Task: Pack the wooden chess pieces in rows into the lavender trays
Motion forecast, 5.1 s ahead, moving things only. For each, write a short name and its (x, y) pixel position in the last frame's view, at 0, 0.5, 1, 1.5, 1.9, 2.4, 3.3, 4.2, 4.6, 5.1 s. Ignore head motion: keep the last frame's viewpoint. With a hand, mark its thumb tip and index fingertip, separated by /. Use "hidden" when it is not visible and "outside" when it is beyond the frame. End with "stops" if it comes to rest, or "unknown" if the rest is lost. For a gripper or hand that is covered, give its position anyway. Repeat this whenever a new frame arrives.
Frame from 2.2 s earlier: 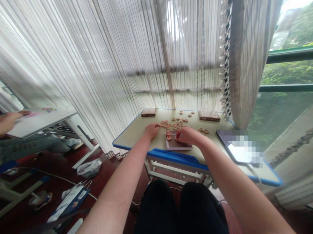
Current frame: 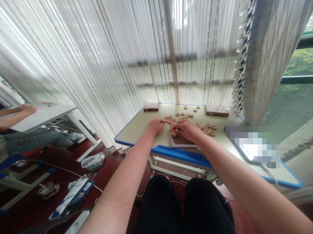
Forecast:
round wooden chess piece: hidden hidden (190, 117) (191, 122) (182, 134) (180, 137) (175, 137) stops
right hand: (178, 129)/(173, 128) (206, 119)/(204, 111) (191, 118)/(189, 115) (192, 120)/(193, 120) (185, 134)/(184, 134) (181, 139)/(182, 137) (178, 139)/(177, 138) (176, 139)/(179, 138) (178, 133)/(178, 132) (205, 123)/(205, 120)

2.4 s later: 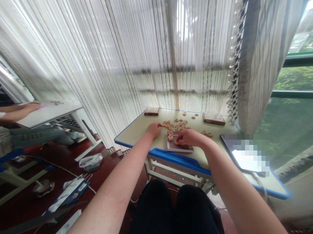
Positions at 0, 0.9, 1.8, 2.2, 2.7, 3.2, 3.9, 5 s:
round wooden chess piece: (177, 142) (172, 142) stops
round wooden chess piece: hidden hidden hidden hidden hidden hidden (204, 135) (191, 137)
right hand: (177, 144)/(178, 143) (174, 144)/(174, 143) (172, 143)/(175, 143) (174, 138)/(175, 138) (201, 130)/(202, 128) (198, 133)/(197, 128) (205, 138)/(202, 135) (193, 139)/(191, 136)

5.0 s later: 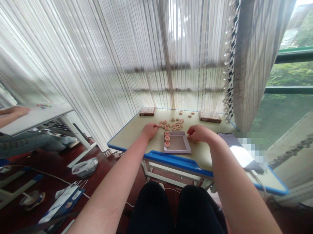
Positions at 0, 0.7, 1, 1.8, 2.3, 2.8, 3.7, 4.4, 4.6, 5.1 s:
round wooden chess piece: (188, 136) (179, 136) (175, 140) (167, 142) stops
round wooden chess piece: hidden hidden hidden hidden hidden (161, 124) (163, 123) (171, 125) (175, 131) (177, 141)
left hand: (157, 128)/(159, 129) (156, 127)/(158, 128) (156, 127)/(158, 128) (156, 127)/(158, 127) (157, 125)/(159, 121) (160, 125)/(162, 123) (165, 126)/(164, 123) (170, 129)/(171, 122) (164, 125)/(162, 119) (161, 126)/(160, 121)
right hand: (190, 138)/(188, 135) (180, 137)/(180, 136) (176, 143)/(176, 142) (168, 144)/(167, 140) (169, 135)/(168, 130) (172, 130)/(171, 126) (178, 126)/(176, 126) (173, 125)/(172, 127) (175, 131)/(178, 134) (177, 141)/(178, 136)

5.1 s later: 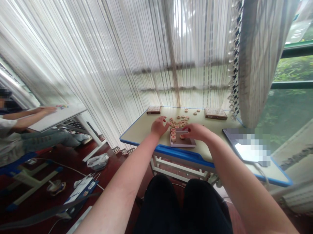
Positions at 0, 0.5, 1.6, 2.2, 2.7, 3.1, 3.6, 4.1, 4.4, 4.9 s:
round wooden chess piece: (182, 136) (181, 139) (175, 142) stops
left hand: (168, 123)/(167, 118) (167, 122)/(166, 120) (166, 124)/(166, 120) (166, 125)/(166, 121) (169, 125)/(169, 125) (170, 123)/(169, 122) (180, 120)/(178, 119) (181, 122)/(181, 122) (181, 120)/(181, 117) (183, 117)/(182, 115)
right hand: (183, 136)/(183, 132) (182, 140)/(181, 136) (179, 143)/(177, 142) (179, 133)/(178, 133) (191, 122)/(190, 121) (197, 123)/(195, 122) (195, 122)/(192, 121) (193, 123)/(191, 122) (192, 120)/(190, 119) (186, 116)/(185, 117)

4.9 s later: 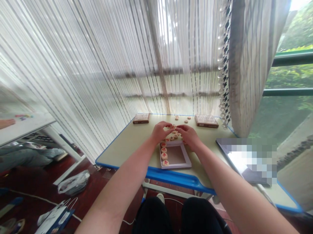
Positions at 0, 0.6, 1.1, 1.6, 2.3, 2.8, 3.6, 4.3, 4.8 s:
round wooden chess piece: (175, 127) (175, 127) (175, 126) (176, 126) (169, 150) (164, 162) stops
left hand: (174, 129)/(173, 126) (174, 130)/(175, 126) (174, 129)/(173, 126) (173, 126)/(171, 124) (165, 126)/(163, 125) (166, 127)/(164, 125) (165, 125)/(162, 127) (164, 125)/(163, 124) (160, 124)/(159, 125)
right hand: (176, 128)/(176, 128) (177, 127)/(176, 127) (178, 128)/(176, 125) (177, 130)/(176, 128) (170, 151)/(171, 150) (167, 164)/(164, 161) (173, 158)/(173, 161) (169, 155)/(170, 158) (179, 122)/(176, 120)

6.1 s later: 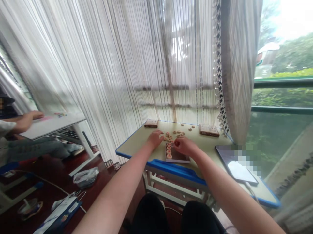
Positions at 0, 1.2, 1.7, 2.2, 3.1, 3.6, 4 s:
left hand: (164, 137)/(164, 134) (161, 141)/(161, 139) (162, 141)/(161, 140) (166, 131)/(167, 129) (169, 134)/(170, 134) (169, 132)/(168, 134) (169, 132)/(168, 134)
right hand: (176, 146)/(177, 146) (174, 147)/(174, 146) (176, 142)/(175, 140) (182, 144)/(177, 143) (185, 133)/(184, 130) (186, 135)/(184, 135) unknown

